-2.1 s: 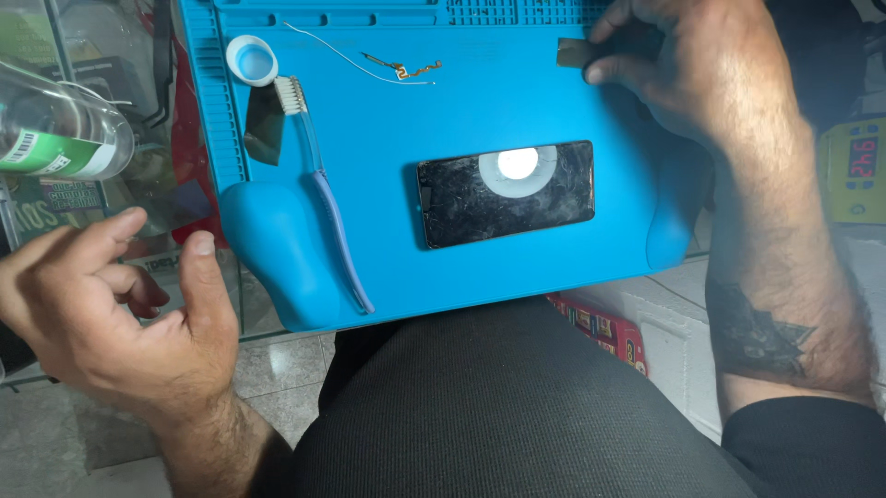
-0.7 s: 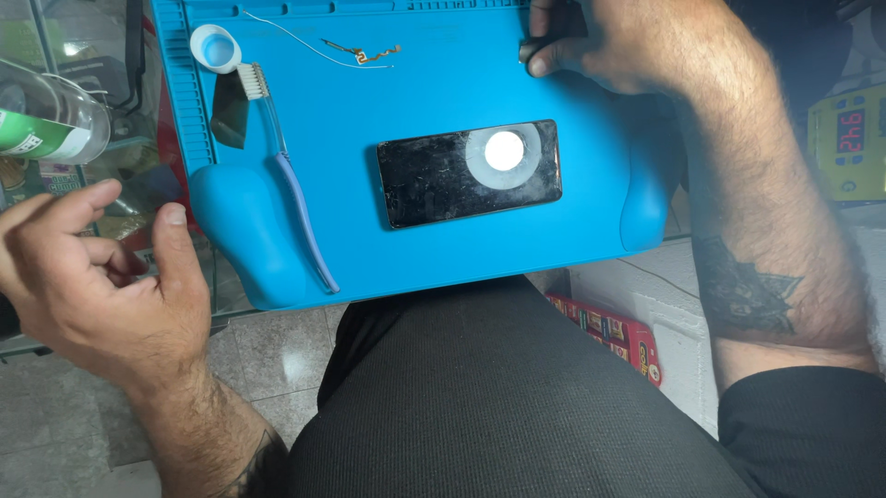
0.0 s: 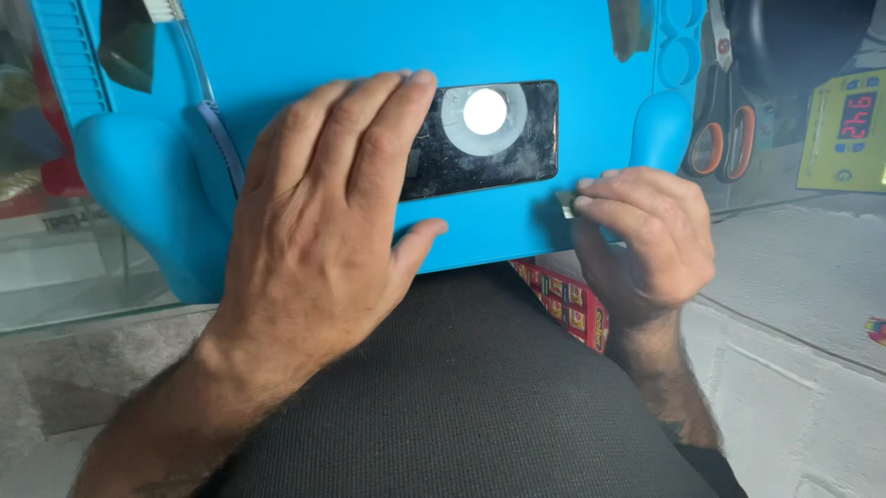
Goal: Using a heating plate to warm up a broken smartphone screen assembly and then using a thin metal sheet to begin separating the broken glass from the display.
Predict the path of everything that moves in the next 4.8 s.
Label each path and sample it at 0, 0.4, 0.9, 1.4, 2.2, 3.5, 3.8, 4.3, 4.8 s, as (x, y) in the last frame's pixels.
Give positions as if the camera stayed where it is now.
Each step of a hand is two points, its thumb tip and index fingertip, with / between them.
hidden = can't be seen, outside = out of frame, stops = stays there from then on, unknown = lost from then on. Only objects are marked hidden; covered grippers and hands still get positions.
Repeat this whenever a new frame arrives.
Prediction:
thin metal prying sheet: (568, 205) (529, 201) (522, 201) (522, 200) (527, 206) (520, 206) (519, 205) (528, 202) (505, 204)
left hand: (447, 236)/(418, 91) (463, 214)/(408, 42) (430, 165)/(431, 42) (425, 173)/(426, 38) (435, 136)/(457, 42) (456, 130)/(458, 45) (455, 132)/(462, 51) (452, 128)/(464, 56) (453, 135)/(461, 62)
right hand: (572, 198)/(584, 211) (538, 204)/(542, 207) (532, 205)/(538, 207) (533, 203)/(541, 205) (552, 190)/(536, 199) (526, 197)/(534, 208) (525, 194)/(534, 209) (533, 184)/(541, 205) (508, 188)/(520, 209)

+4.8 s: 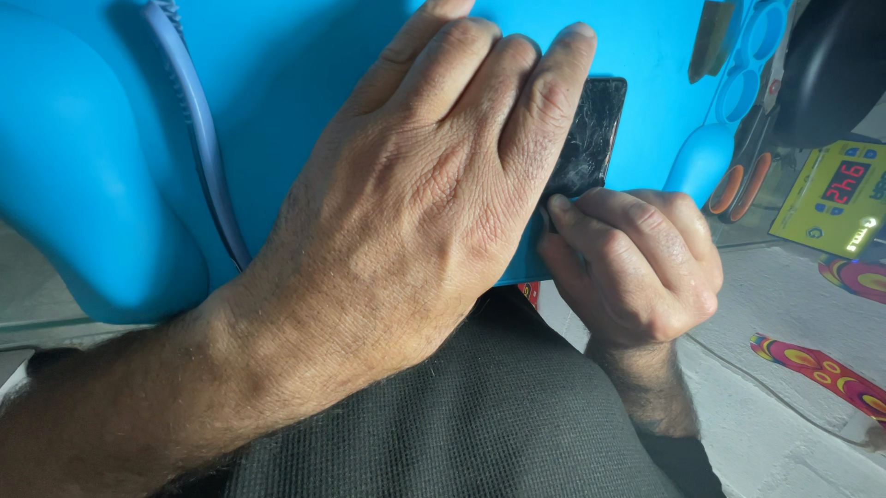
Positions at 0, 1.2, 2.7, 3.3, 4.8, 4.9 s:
black smartphone with cracked screen: (581, 144) (522, 149) (594, 105) (594, 148) (599, 99) (601, 101)
thin metal prying sheet: (547, 219) (681, 239) (592, 211) (581, 211) hidden hidden
left hand: (535, 136)/(578, 39) (378, 291)/(426, 161) (473, 170)/(551, 39) (369, 92)/outside (475, 215)/(566, 47) (478, 216)/(568, 55)
right hand: (558, 202)/(562, 227) (664, 225)/(686, 218) (613, 207)/(606, 215) (595, 210)/(596, 213) (591, 230)/(566, 231) (590, 228)/(565, 233)

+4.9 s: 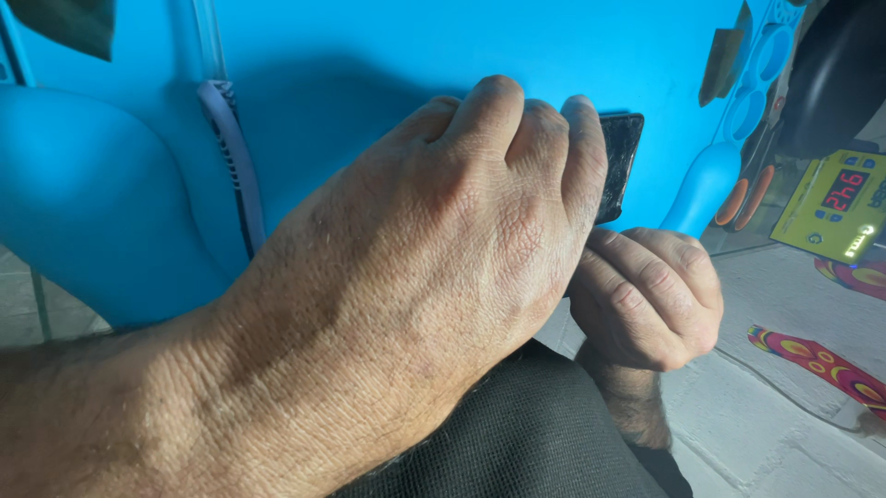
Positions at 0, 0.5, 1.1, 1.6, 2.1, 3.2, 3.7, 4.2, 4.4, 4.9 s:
black smartphone with cracked screen: (619, 166) (624, 165) (622, 170) (624, 172) (623, 173) (620, 174) (614, 166) (560, 194) (564, 195) (542, 211)
thin metal prying sheet: hidden hidden hidden hidden hidden hidden hidden hidden (581, 232) (556, 241)
left hand: (495, 258)/(584, 112) (511, 258)/(584, 124) (495, 255)/(515, 175) (500, 242)/(524, 163) (492, 233)/(553, 143) (483, 199)/(492, 177) (499, 208)/(500, 181) (434, 293)/(479, 106) (435, 285)/(475, 108) (427, 277)/(475, 123)
right hand: (601, 264)/(575, 263) (596, 261)/(570, 268) (589, 263)/(565, 269) (591, 262)/(562, 270) (566, 267)/(558, 269) (571, 263)/(557, 275) (578, 243)/(557, 268) (570, 254)/(551, 245) (574, 257)/(552, 248) (560, 268)/(526, 256)

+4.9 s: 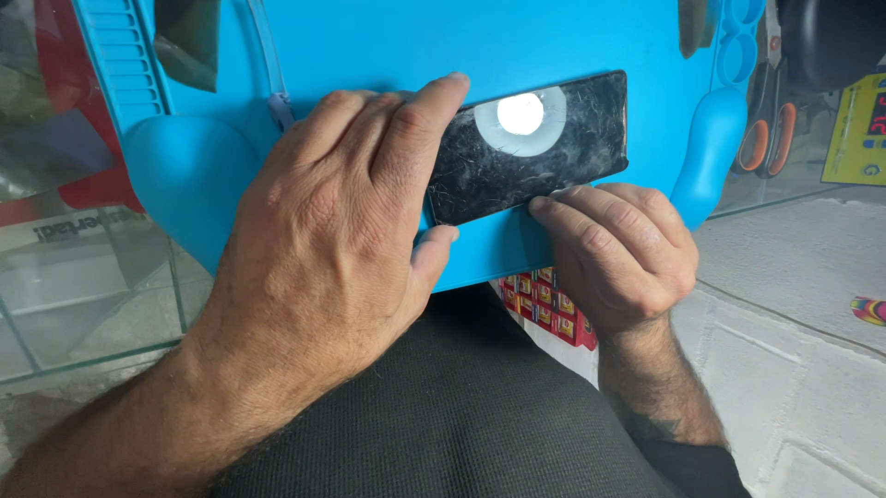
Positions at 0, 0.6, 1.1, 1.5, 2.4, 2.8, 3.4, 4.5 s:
black smartphone with cracked screen: (523, 149) (515, 148) (505, 149) (506, 150) (506, 152) (506, 151) (494, 149) (485, 150)
thin metal prying sheet: (559, 194) (550, 197) (534, 201) (525, 204) (507, 208) (498, 209) (490, 213) (488, 209)
left hand: (454, 243)/(458, 92) (458, 247)/(453, 91) (453, 241)/(452, 88) (458, 243)/(451, 88) (455, 221)/(453, 89) (456, 210)/(452, 84) (433, 166)/(446, 74) (435, 181)/(443, 76)
right hand: (565, 213)/(538, 215) (546, 215)/(522, 223) (532, 220)/(509, 227) (520, 220)/(499, 230) (503, 233)/(481, 236) (490, 233)/(474, 237) stops

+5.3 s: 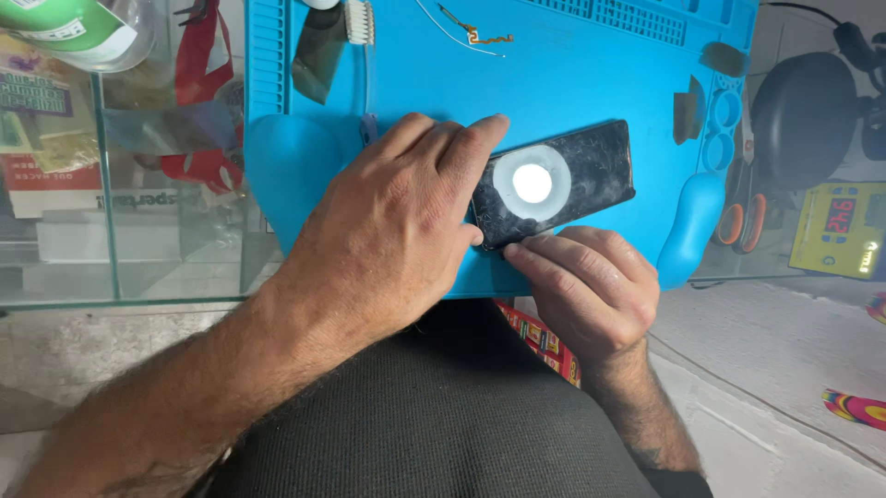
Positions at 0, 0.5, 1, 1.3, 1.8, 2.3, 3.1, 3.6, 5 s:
black smartphone with cracked screen: (550, 183) (555, 183) (550, 182) (549, 183) (548, 184) (552, 182) (548, 191) (540, 192) (530, 184)
thin metal prying sheet: (540, 237) (541, 239) (540, 240) (539, 239) (538, 241) (533, 244) (513, 257) stops
left hand: (482, 249)/(499, 137) (485, 259)/(508, 144) (474, 248)/(502, 152) (483, 248)/(503, 155) (483, 248)/(504, 156) (490, 255)/(507, 149) (491, 247)/(503, 153) (499, 247)/(505, 139) (475, 184)/(491, 158)
right hand: (535, 260)/(513, 262) (550, 264)/(517, 266) (544, 266)/(514, 270) (546, 265)/(513, 269) (537, 268)/(509, 269) (535, 271)/(506, 270) (504, 269)/(505, 272) (521, 277)/(501, 275) (524, 261)/(511, 273)

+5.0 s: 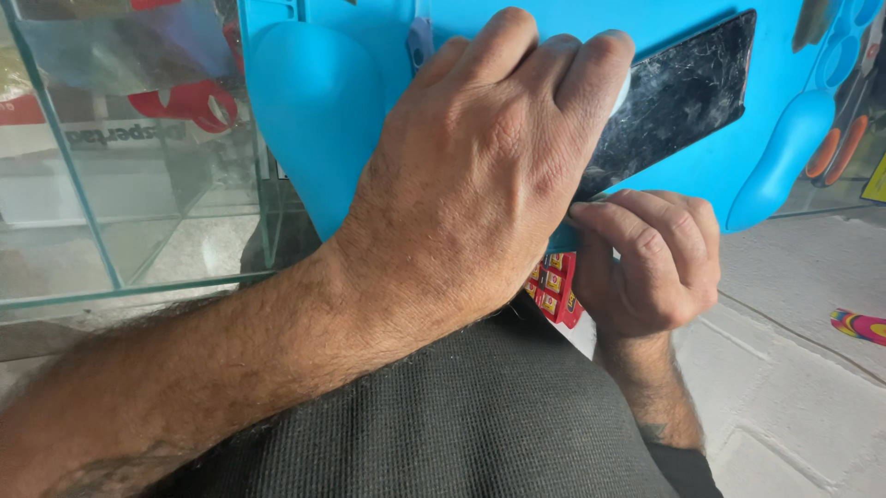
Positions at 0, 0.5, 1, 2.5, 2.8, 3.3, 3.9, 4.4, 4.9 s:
black smartphone with cracked screen: (651, 113) (688, 88) (679, 90) (690, 97) (693, 89) (700, 83) (743, 73) (732, 83) (716, 77)
thin metal prying sheet: (592, 201) (649, 177) (654, 175) (642, 186) (642, 187) (658, 180) (682, 172) (679, 173) (675, 171)
left hand: (564, 110)/(598, 74) (590, 108)/(628, 62) (592, 193)/(641, 61) (597, 109)/(635, 62) (605, 176)/(639, 62) (591, 192)/(636, 91) (678, 200)/(627, 208) (602, 194)/(610, 209) (539, 180)/(551, 171)
right hand: (603, 207)/(581, 220) (634, 200)/(615, 211) (644, 218)/(611, 213) (625, 211)/(610, 215) (617, 213)/(614, 215) (636, 214)/(617, 214) (665, 209)/(639, 209) (664, 213)/(637, 209) (654, 209)/(634, 210)

